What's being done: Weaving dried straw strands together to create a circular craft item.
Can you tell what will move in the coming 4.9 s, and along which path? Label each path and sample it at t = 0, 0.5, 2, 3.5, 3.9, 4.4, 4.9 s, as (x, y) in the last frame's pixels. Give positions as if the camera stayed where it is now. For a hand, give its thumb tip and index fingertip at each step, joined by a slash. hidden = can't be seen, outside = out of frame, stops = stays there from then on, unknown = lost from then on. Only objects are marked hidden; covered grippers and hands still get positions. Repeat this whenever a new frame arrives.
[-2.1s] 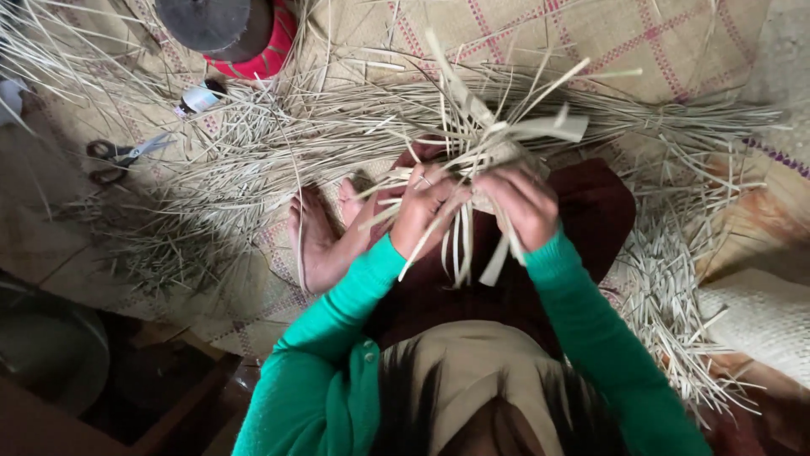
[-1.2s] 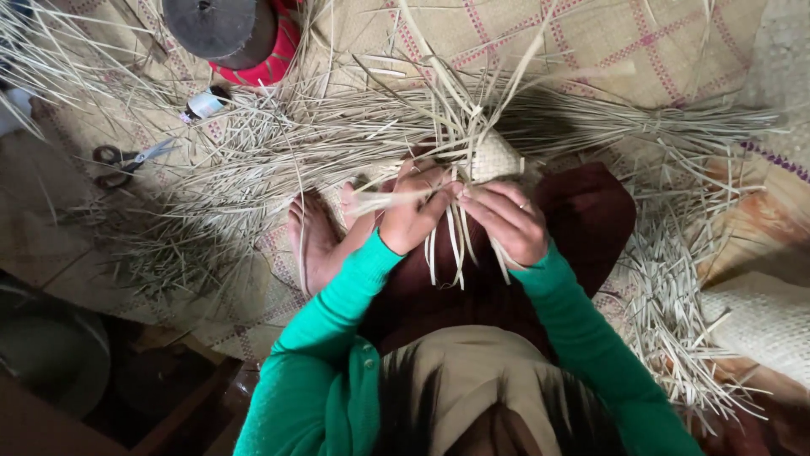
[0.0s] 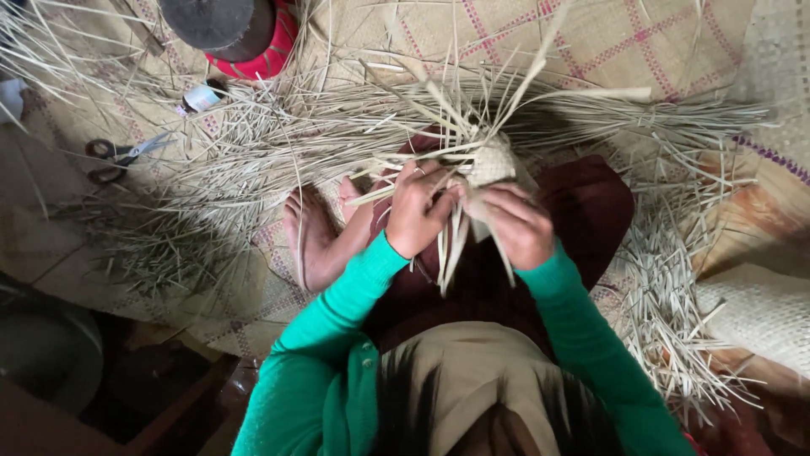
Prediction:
left hand: (462, 190)/(454, 192) (457, 199)/(444, 191) (483, 154)/(462, 153) (458, 179)/(460, 182) (461, 178)/(466, 182) (456, 188)/(459, 190) (464, 180)/(468, 182)
right hand: (468, 204)/(466, 203) (475, 178)/(479, 168) (481, 171)/(483, 166) (469, 179)/(472, 166) (469, 178)/(473, 176) (461, 205)/(457, 201) (476, 169)/(483, 162)

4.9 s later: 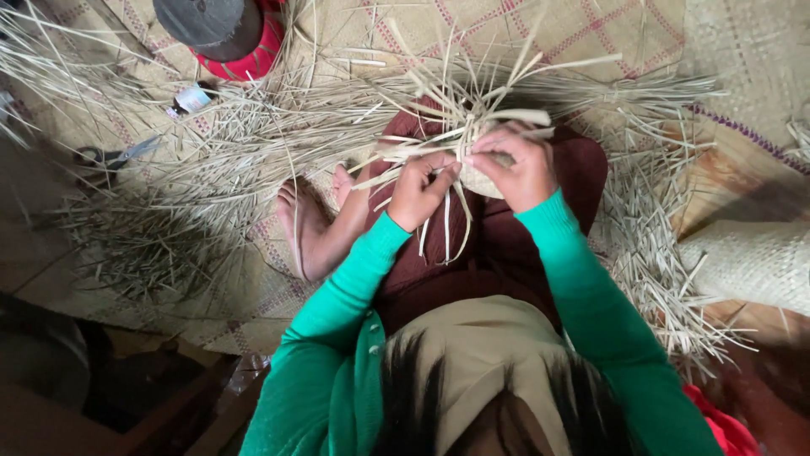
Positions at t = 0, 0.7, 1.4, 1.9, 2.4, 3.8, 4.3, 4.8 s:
small woven straw basket with loose strands: (481, 155) (487, 151) (481, 156) (477, 149) (442, 48) (514, 35) outside (509, 35)
left hand: (455, 169)/(459, 171) (457, 172)/(456, 177) (466, 166)/(466, 170) (456, 161)/(452, 170) (451, 81)/(451, 72) (477, 26)/(489, 18) (452, 26)/outside (303, 59)/(329, 54)
right hand: (467, 158)/(475, 150) (467, 190)/(465, 191) (480, 162)/(475, 158) (471, 173)/(480, 174) (531, 165)/(561, 141) (451, 242)/(438, 170) (469, 175)/(463, 190) (482, 252)/(471, 224)

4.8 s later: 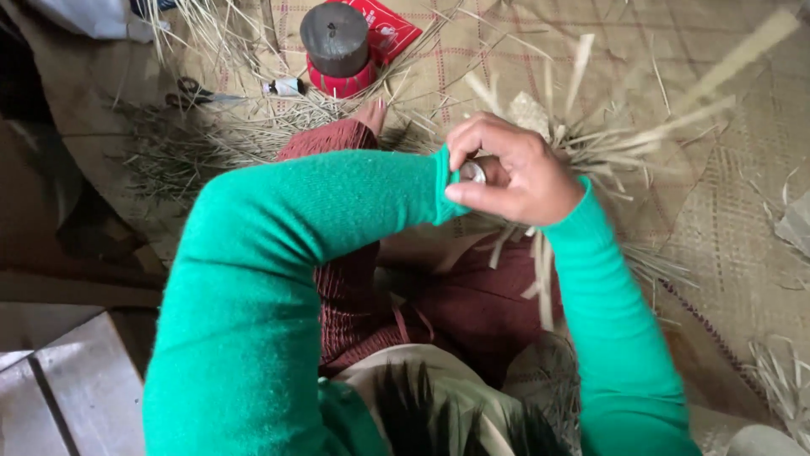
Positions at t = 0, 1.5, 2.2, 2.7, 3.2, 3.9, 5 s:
small woven straw basket with loose strands: (544, 129) (572, 106) (545, 55) (406, 56) (402, 137) (394, 132) (390, 112)
left hand: (391, 75)/(410, 84) (538, 113)/(545, 126) (533, 86)/(531, 101) (424, 88)/(428, 76) (382, 140)/(378, 145) (383, 131)/(380, 131) (353, 110)/(353, 108)
right hand: (448, 193)/(450, 167) (410, 126)/(421, 122) (410, 133)/(420, 129) (415, 183)/(432, 161) (438, 123)/(430, 119) (392, 131)/(393, 116) (385, 124)/(379, 119)

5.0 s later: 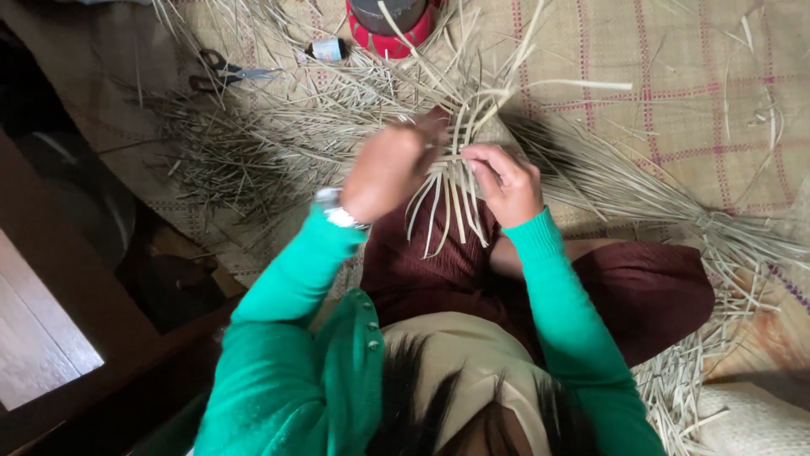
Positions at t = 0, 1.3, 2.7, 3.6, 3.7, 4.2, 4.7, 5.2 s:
small woven straw basket with loose strands: (481, 149) (497, 169) (487, 171) (485, 177) (481, 177) (478, 169) (471, 171) (485, 172)
left hand: (435, 151)/(433, 146) (459, 185)/(468, 186) (468, 181)/(467, 188) (472, 183)/(460, 191) (467, 174)/(457, 186) (460, 161)/(452, 169) (463, 179)/(450, 173) (472, 178)/(475, 177)
right hand: (473, 161)/(465, 157) (471, 185)/(468, 185) (469, 173)/(475, 170) (469, 160)/(465, 161) (471, 154)/(473, 149) (465, 181)/(478, 171) (471, 170)/(474, 162) (478, 167)/(474, 163)

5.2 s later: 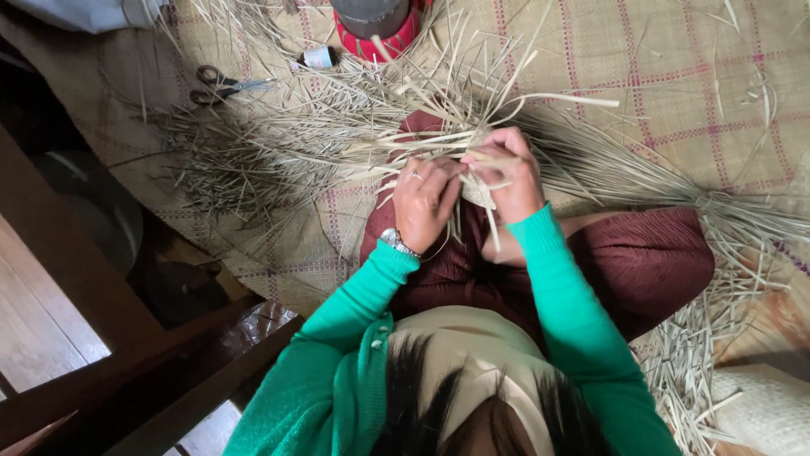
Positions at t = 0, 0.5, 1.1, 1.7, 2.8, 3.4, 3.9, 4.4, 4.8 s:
small woven straw basket with loose strands: (476, 165) (472, 159) (462, 151) (470, 156) (483, 166) (488, 168) (483, 173) stops
left hand: (462, 172)/(464, 171) (458, 154)/(447, 152) (434, 168)/(439, 151) (445, 165)/(445, 168) (461, 185)/(465, 185) (459, 185)/(463, 186) (467, 183)/(467, 185) stops
right hand: (469, 160)/(466, 156) (463, 163)/(460, 160) (453, 168)/(449, 163) (458, 163)/(457, 159) (470, 169)/(475, 167) (465, 200)/(464, 194) (479, 178)/(471, 175) (484, 166)/(481, 163) (478, 172)/(479, 166)

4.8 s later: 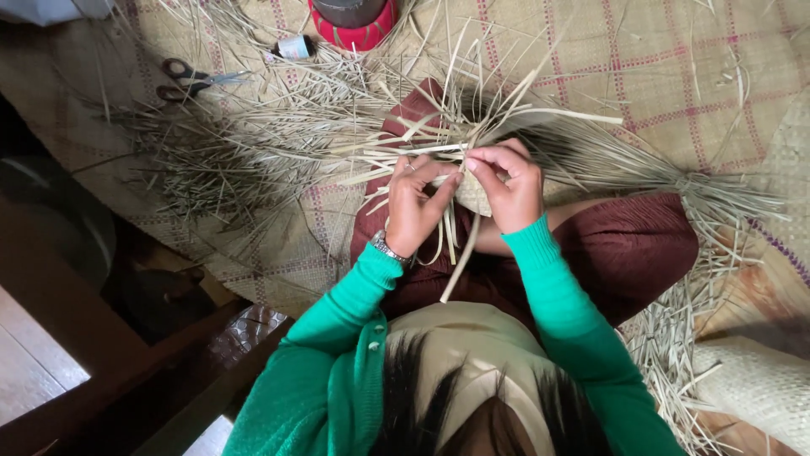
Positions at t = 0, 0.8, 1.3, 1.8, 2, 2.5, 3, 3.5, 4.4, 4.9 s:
left hand: (460, 178)/(460, 176) (461, 179)/(446, 173) (468, 181)/(456, 190) (428, 147)/(437, 158) (364, 147)/(382, 145) (462, 179)/(457, 176) (449, 176)/(451, 177) (457, 180)/(456, 177) (462, 186)/(455, 182) (427, 174)/(435, 177)
right hand: (467, 164)/(468, 158) (463, 184)/(465, 185) (470, 172)/(469, 169) (467, 177)/(466, 168) (466, 179)/(466, 166) (465, 178)/(469, 171) (460, 187)/(454, 185) (473, 174)/(459, 168) (451, 190)/(449, 192) (459, 185)/(458, 173)

